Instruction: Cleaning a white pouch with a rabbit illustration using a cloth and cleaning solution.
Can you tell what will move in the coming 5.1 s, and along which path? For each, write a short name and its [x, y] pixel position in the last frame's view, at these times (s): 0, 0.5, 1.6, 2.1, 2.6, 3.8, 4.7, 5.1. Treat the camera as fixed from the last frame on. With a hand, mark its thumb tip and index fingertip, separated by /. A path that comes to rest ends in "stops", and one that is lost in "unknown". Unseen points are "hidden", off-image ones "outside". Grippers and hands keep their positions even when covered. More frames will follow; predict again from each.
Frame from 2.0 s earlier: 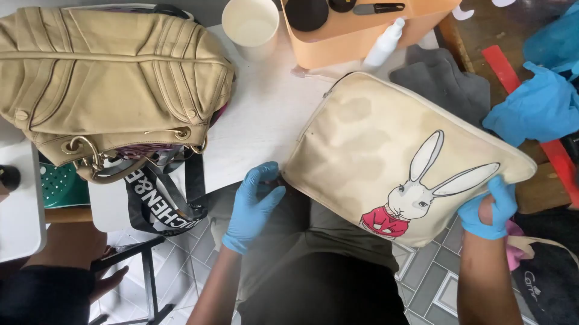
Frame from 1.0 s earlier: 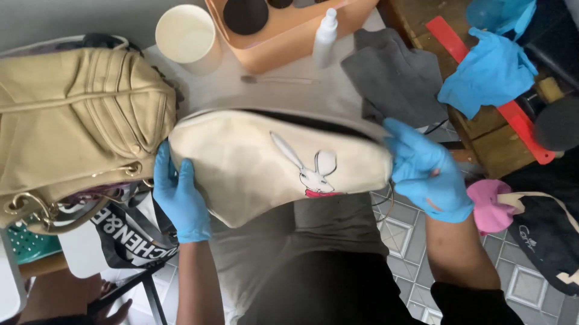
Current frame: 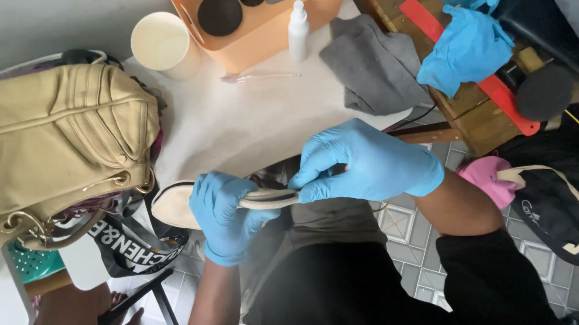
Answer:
cream pouch with rabbit illustration: [249, 199] [259, 202] [217, 176] [258, 188] [273, 185] [261, 176] [250, 173] [243, 183]
left hand: [278, 207]/[249, 187] [288, 213]/[258, 206] [75, 295]/[90, 222] [96, 171]/[133, 87] [295, 260]/[304, 230] [302, 246]/[296, 225] [308, 235]/[296, 208] [259, 278]/[268, 266]
right hand: [302, 202]/[294, 187] [325, 186]/[337, 183] [342, 179]/[353, 181] [330, 159]/[330, 161] [348, 140]/[354, 94] [348, 233]/[356, 234] [358, 178]/[359, 175] [372, 146]/[369, 132]

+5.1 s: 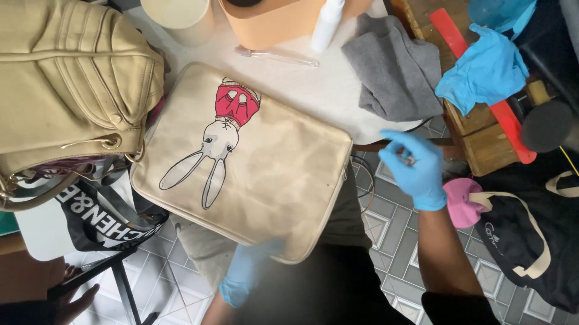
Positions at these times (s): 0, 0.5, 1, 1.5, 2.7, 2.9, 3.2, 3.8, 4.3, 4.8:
cream pouch with rabbit illustration: [242, 164] [237, 182] [249, 196] [288, 132] [310, 186] [304, 245] [297, 255] [286, 246] [280, 239] [282, 240]
grey cloth: [394, 69] [423, 54] [476, 104] [494, 121] [377, 83] [366, 90] stops
small white spray bottle: [327, 23] [327, 23] [327, 23] [327, 23] [327, 23] [327, 23] [333, 10] [244, 38] [215, 14] [212, 12]
left hand: [247, 266]/[257, 255] [257, 248]/[247, 225] [254, 278]/[258, 253] [196, 168]/[217, 135] [220, 210]/[242, 197] [217, 252]/[229, 246] [208, 272]/[226, 268] [216, 259]/[225, 257] [209, 253]/[219, 249] [208, 245]/[215, 243]
right hand: [383, 148]/[384, 134] [437, 88]/[448, 65] [501, 133]/[526, 105] [528, 161]/[520, 132] [392, 72]/[395, 65] [359, 65]/[385, 55] [324, 28]/[349, 46] [244, 45]/[281, 33] [217, 15]/[231, 11] [290, 53]/[294, 55]

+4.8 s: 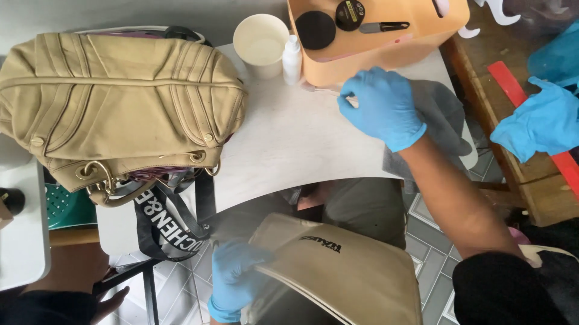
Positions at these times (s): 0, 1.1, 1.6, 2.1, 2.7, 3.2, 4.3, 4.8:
cream pouch with rabbit illustration: [335, 269] [315, 164] [316, 160] [328, 146] stops
grey cloth: [432, 122] [432, 122] [432, 122] [447, 129] [410, 116] [381, 102] [366, 120] [322, 136]
clear toothbrush with pink head: [327, 90] [344, 28] [337, 34] stops
left hand: [261, 265]/[268, 263] [266, 108]/[276, 108] [277, 99]/[282, 90] [314, 222]/[316, 161] [333, 195]/[336, 169] [295, 154]/[276, 113] [290, 148]/[275, 110] [292, 152]/[275, 110]
right hand: [351, 95]/[355, 98] [385, 13]/[390, 9] [426, 101]/[423, 71] [476, 135]/[484, 122] [434, 160]/[485, 126] [357, 129]/[365, 102] [346, 134]/[348, 103] [293, 142]/[283, 115]

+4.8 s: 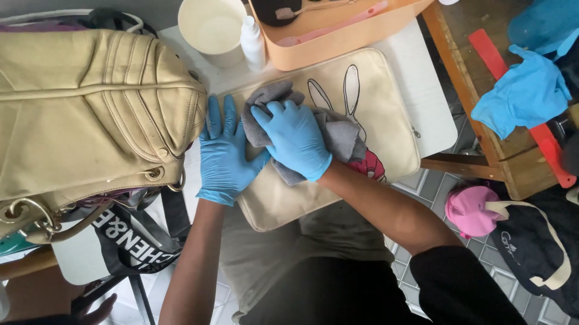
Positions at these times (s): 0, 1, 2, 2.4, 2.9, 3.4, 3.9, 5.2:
grey cloth: [303, 131] [268, 120] [322, 116] [341, 112] [368, 100] [356, 103] [377, 105] [352, 126]
left hand: [272, 151]/[248, 105] [277, 152]/[236, 99] [278, 152]/[234, 101] [278, 150]/[233, 101] [278, 148]/[233, 101] [278, 147]/[235, 101] [280, 147]/[241, 100] [257, 134]/[237, 100]
right hand: [271, 138]/[257, 110] [222, 173]/[212, 120] [285, 119]/[270, 98] [305, 104]/[296, 92] [335, 82]/[342, 85] [321, 85]/[316, 84] [347, 117]/[326, 89] [359, 123]/[354, 102]

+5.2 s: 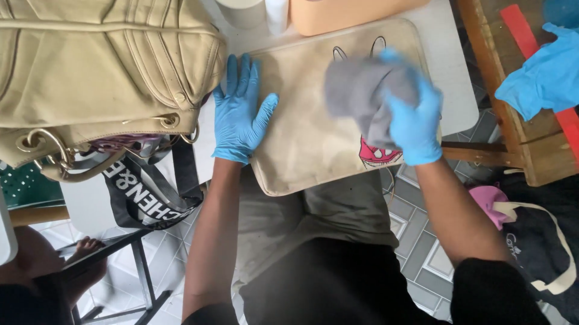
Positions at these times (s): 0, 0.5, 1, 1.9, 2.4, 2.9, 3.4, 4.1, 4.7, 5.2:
grey cloth: [371, 95] [323, 102] [304, 97] [320, 134] [371, 101] [446, 80] [440, 119] [426, 85] [448, 95] [451, 104]
left hand: [273, 99]/[256, 63] [253, 91]/[236, 66] [249, 92]/[235, 65] [273, 102]/[247, 63] [283, 104]/[247, 64] [284, 103]/[248, 60] [285, 102]/[248, 65] stops
right hand: [378, 92]/[375, 70] [280, 138]/[263, 119] [303, 94]/[296, 84] [286, 177]/[269, 146] [347, 107]/[331, 95] [439, 55]/[438, 50] [421, 113]/[406, 97] [392, 85]/[385, 59] [417, 76]/[414, 51] [420, 78]/[423, 77]

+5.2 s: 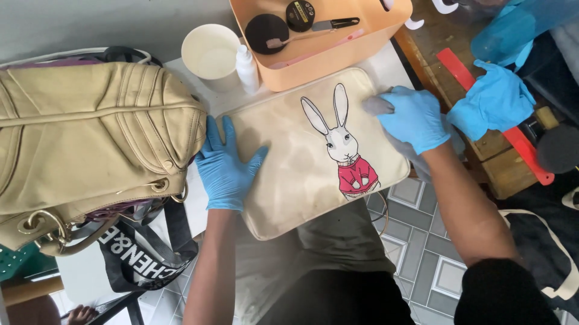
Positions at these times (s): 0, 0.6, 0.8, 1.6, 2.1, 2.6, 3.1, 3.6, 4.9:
grey cloth: [412, 131] [398, 100] [387, 108] [408, 170] [345, 130] [356, 120] [477, 73] [369, 122] [368, 107]
left hand: [264, 148]/[226, 120] [266, 148]/[226, 119] [264, 147]/[226, 120] [262, 146]/[226, 119] [261, 147]/[226, 120] [260, 148]/[226, 121] [295, 159]/[286, 126] [348, 165]/[353, 104] [347, 161]/[345, 96]
right hand: [381, 113]/[383, 110] [384, 96]/[392, 68] [352, 116]/[347, 88] [426, 132]/[424, 126] [372, 139]/[384, 100] [334, 141]/[330, 126] [438, 72]/[471, 55] [362, 172]/[349, 121] [365, 110]/[366, 102]

